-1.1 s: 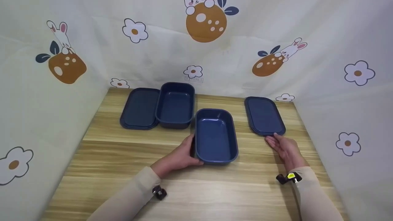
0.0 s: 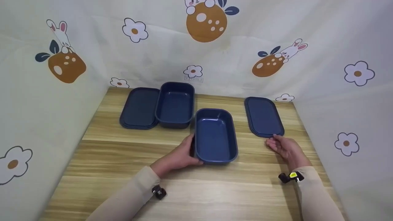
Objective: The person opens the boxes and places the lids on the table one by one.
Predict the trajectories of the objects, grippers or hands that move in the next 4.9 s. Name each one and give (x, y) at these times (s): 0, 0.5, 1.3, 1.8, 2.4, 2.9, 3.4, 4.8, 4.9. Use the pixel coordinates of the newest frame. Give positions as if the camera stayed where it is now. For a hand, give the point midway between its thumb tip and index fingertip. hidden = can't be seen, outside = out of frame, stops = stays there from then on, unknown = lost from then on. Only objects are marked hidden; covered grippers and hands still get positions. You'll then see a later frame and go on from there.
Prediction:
dark blue plastic box: (216, 136) (216, 136) (215, 136) (216, 136) (216, 134) (217, 131) (218, 125) (226, 108) (226, 108)
left hand: (197, 148) (197, 148) (200, 145) (200, 145) (200, 143) (201, 140) (202, 133) (210, 116) (212, 116)
right hand: (269, 139) (250, 135) (228, 145) (228, 148) (227, 146) (228, 142) (230, 137) (238, 119) (238, 118)

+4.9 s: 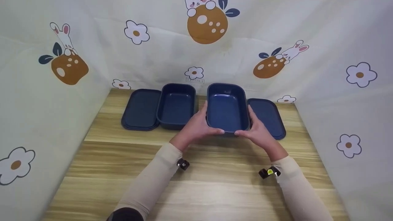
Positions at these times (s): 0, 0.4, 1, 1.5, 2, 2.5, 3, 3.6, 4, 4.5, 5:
dark blue plastic box: (227, 109) (231, 107) (236, 105) (240, 102) (242, 101) (243, 102) (241, 104) (240, 107) (240, 108) (239, 110) (239, 112)
left hand: (212, 117) (216, 115) (222, 111) (226, 109) (228, 108) (230, 108) (228, 110) (227, 114) (227, 115) (227, 117) (226, 119)
right hand: (239, 120) (243, 118) (248, 115) (253, 113) (255, 112) (256, 113) (254, 115) (252, 118) (252, 119) (251, 121) (250, 122)

